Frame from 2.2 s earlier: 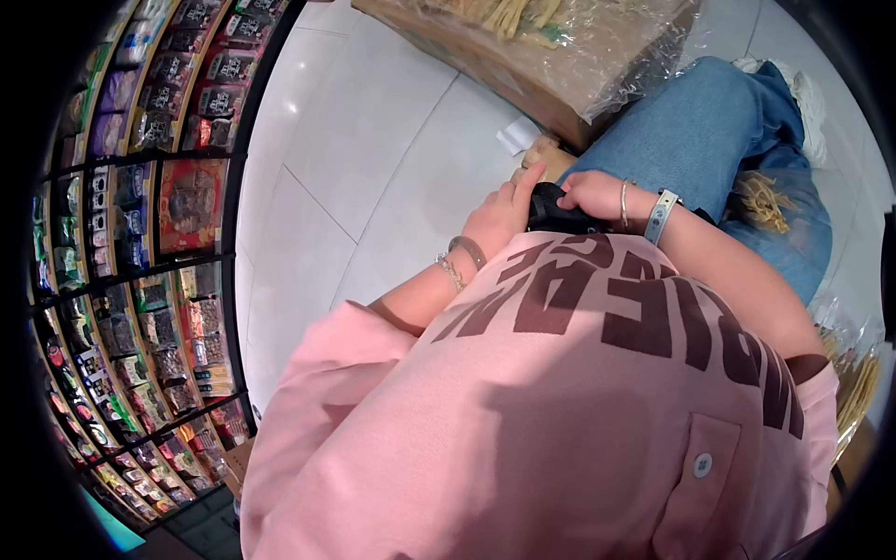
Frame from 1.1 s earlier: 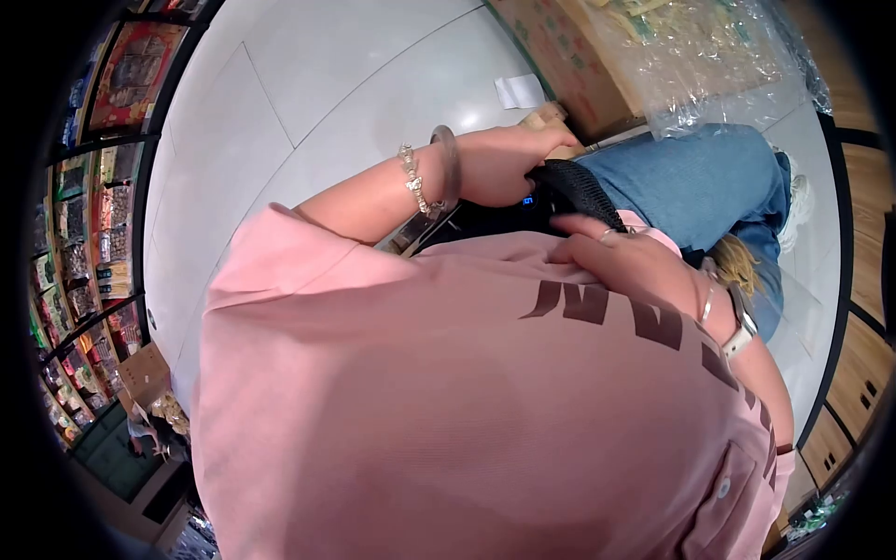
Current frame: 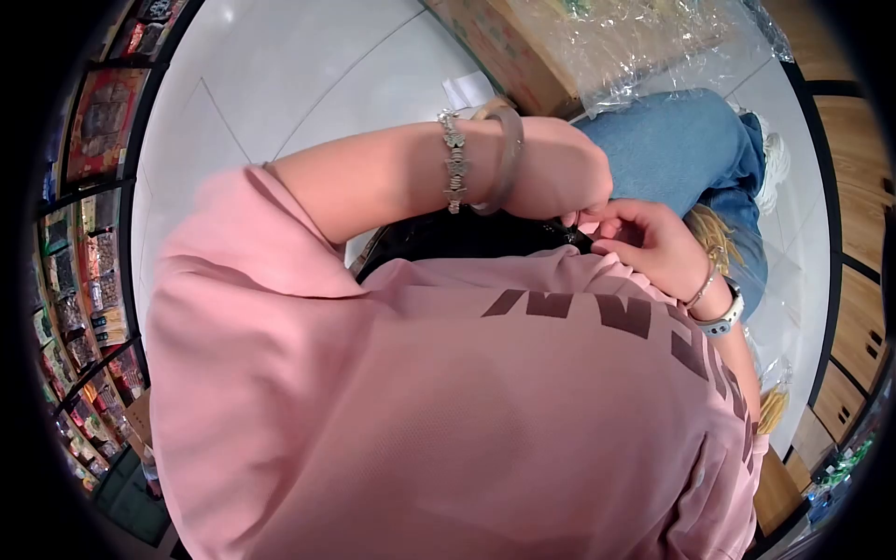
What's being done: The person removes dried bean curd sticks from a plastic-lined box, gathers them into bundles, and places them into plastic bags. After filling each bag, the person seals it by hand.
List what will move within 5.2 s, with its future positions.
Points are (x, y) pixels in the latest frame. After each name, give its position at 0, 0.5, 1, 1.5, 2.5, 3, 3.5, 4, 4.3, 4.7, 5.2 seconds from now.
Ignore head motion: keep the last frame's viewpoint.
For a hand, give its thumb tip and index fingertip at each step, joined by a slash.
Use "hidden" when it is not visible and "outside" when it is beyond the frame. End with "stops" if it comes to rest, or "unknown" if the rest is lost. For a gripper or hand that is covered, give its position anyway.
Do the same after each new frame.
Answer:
large clear plastic liner bag of bean curd sticks: (651, 39) (651, 39) (651, 39) outside outside outside outside outside outside outside outside
left hand: (559, 212)/(568, 215) (387, 186)/(414, 183) (489, 118)/(484, 91) (644, 81)/(641, 72) (630, 84)/(650, 70) (627, 77)/(648, 65) (622, 81)/(643, 70) (623, 64)/(635, 46) (625, 64)/(633, 44) (618, 72)/(635, 52) (643, 73)/(651, 53)
right hand: (598, 247)/(589, 229) (588, 248)/(579, 231) (686, 97)/(697, 58) outside outside outside outside outside outside outside (700, 1)/outside

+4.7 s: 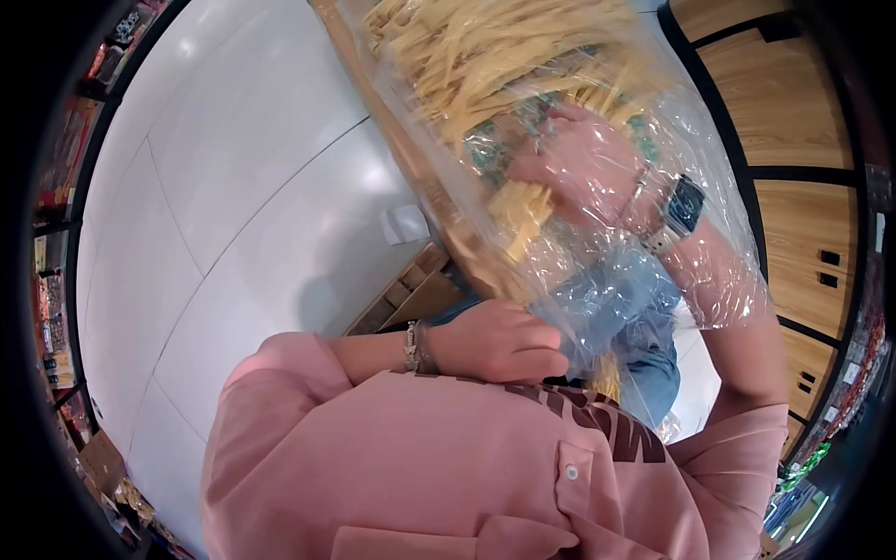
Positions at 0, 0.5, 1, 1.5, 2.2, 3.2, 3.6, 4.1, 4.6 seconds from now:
small clear plastic bag of bean curd sticks: (606, 377) (606, 377) (606, 377) (606, 377) (608, 390) (642, 374) (640, 370) (636, 359) (636, 360)
large clear plastic liner bag of bean curd sticks: (553, 126) (549, 127) (567, 112) stops
bundle of dried bean curd sticks: (563, 168) (652, 258) (714, 402) (753, 436) (725, 522) (748, 486) (749, 472) (748, 459) (727, 445)
left hand: (535, 374)/(553, 366) (555, 377)/(566, 371) (599, 411)/(638, 351) (617, 366)/(634, 318) (605, 460)/(615, 442) (729, 415)/(712, 400) (722, 405)/(710, 391) (728, 388)/(714, 381) (723, 391)/(711, 384)
right hand: (563, 193)/(531, 176) (643, 291)/(622, 268) (697, 410)/(714, 397) (773, 465)/(801, 452) (736, 557)/(752, 554) (745, 457)/(747, 449) (723, 445)/(722, 439) (704, 425)/(714, 394) (717, 434)/(721, 402)

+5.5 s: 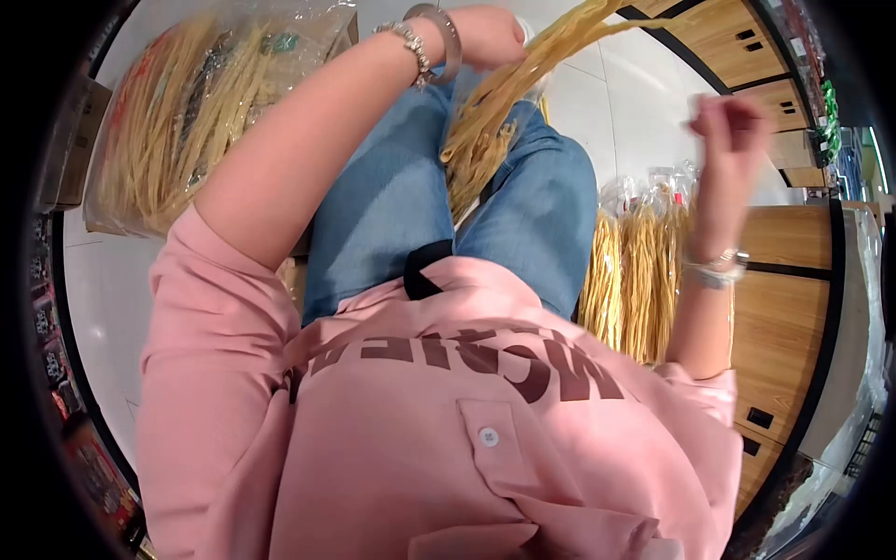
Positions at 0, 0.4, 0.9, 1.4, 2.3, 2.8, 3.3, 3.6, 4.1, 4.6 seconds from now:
small clear plastic bag of bean curd sticks: (483, 137) (522, 156) (515, 153) (520, 140) (508, 135) (513, 139) (513, 153) (510, 159) (501, 172) (506, 171)
bundle of dried bean curd sticks: (525, 67) (598, 95) (570, 99) (544, 114) (529, 113) (531, 118) (525, 138) (515, 151) (504, 167) (508, 164)
left hand: (519, 55)/(493, 64) (562, 71)/(539, 85) (547, 63)/(534, 82) (552, 59)/(526, 79) (530, 47)/(505, 68) (547, 61)/(524, 87) (555, 79)/(528, 99) (560, 88)/(534, 105) (560, 94)/(539, 106) (561, 100)/(535, 111)
right hand: (688, 98)/(722, 90) (697, 23)/(705, 6) (677, 45)/(682, 39) (557, 82)/(563, 76) (585, 63)/(592, 58) (613, 52)/(622, 53) (562, 117)/(560, 118) (542, 126)/(522, 115) (537, 149)/(537, 145) (547, 155)/(546, 142)

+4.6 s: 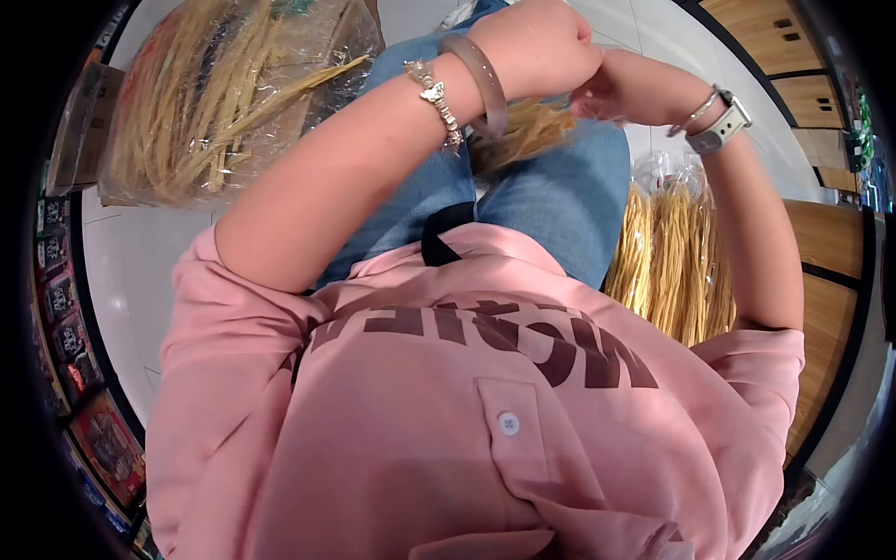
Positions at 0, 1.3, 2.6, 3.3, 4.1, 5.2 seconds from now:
small clear plastic bag of bean curd sticks: (532, 132) (526, 148) (592, 101) (569, 59) (597, 47) (533, 138)
single dried bean curd stick: (591, 85) (591, 85) (591, 85) (580, 96) (710, 18) outside
left hand: (594, 57)/(566, 68) (604, 81)/(577, 88) (583, 46)/(549, 63) (545, 1)/(511, 18) (576, 32)/(558, 55) (518, 48)/(527, 90)
right hand: (578, 118)/(578, 105) (557, 119)/(541, 95) (674, 76)/(662, 74) (583, 125)/(588, 125) (758, 107)/(760, 77) (595, 63)/(614, 66)

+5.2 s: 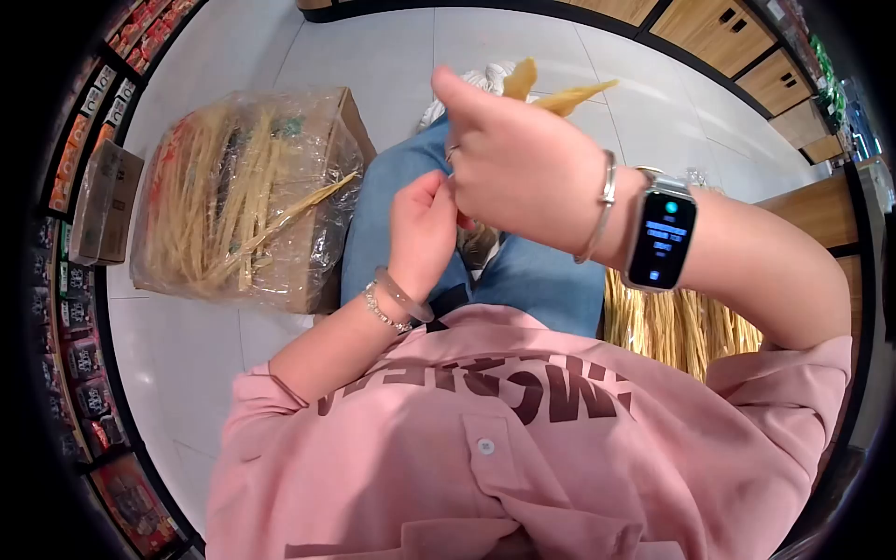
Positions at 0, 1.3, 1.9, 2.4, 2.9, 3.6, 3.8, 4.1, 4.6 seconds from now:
small clear plastic bag of bean curd sticks: (479, 238) (482, 203) (488, 221) (491, 232) (492, 217) (499, 212) (497, 214) (493, 215) (473, 222)
single dried bean curd stick: (539, 101) (481, 147) (515, 161) hidden hidden hidden hidden hidden hidden
left hand: (455, 171)/(469, 201) (456, 178)/(456, 211) (514, 179)/(514, 196) (597, 254)/(584, 260) (474, 196)/(472, 176) (489, 192)/(505, 179) (493, 175)/(512, 155) (536, 181)/(515, 178) (548, 227)/(543, 238)
right hand: (500, 177)/(517, 173) (512, 116)/(516, 100) (522, 167)/(522, 159) (562, 250)/(542, 224) (545, 203)/(543, 195) (529, 198)/(543, 193) (530, 193)/(541, 191) (539, 192)/(538, 188) (517, 231)/(507, 219)

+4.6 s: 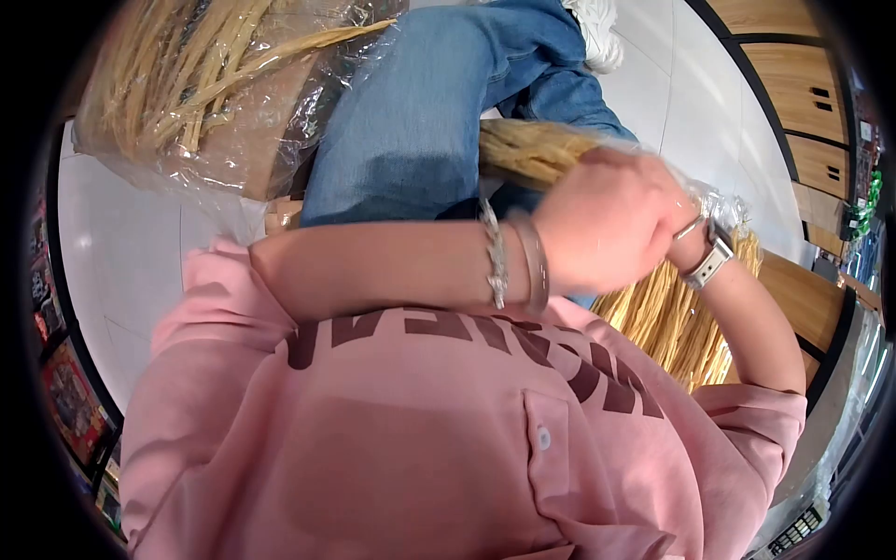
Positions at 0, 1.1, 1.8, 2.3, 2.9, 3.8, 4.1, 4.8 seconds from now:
small clear plastic bag of bean curd sticks: (549, 154) (472, 177) (445, 172) (439, 174) (440, 172) (434, 175) (445, 179) (459, 171)
bundle of dried bean curd sticks: hidden (247, 59) (247, 59) (223, 71) (214, 76) (200, 60) (220, 49) (538, 279)
left hand: (656, 224)/(636, 226) (605, 238)/(573, 251) (532, 283)/(525, 270) (525, 277)/(518, 267) (529, 273)/(522, 267) (520, 272)/(512, 266) (532, 271)/(515, 269) (601, 240)/(582, 235)
right hand: (596, 192)/(586, 169) (550, 52)/(426, 20) (258, 4)/outside (226, 65)/(178, 69) (205, 92)/(170, 101) (182, 95)/(144, 107) (194, 96)/(162, 110) unknown

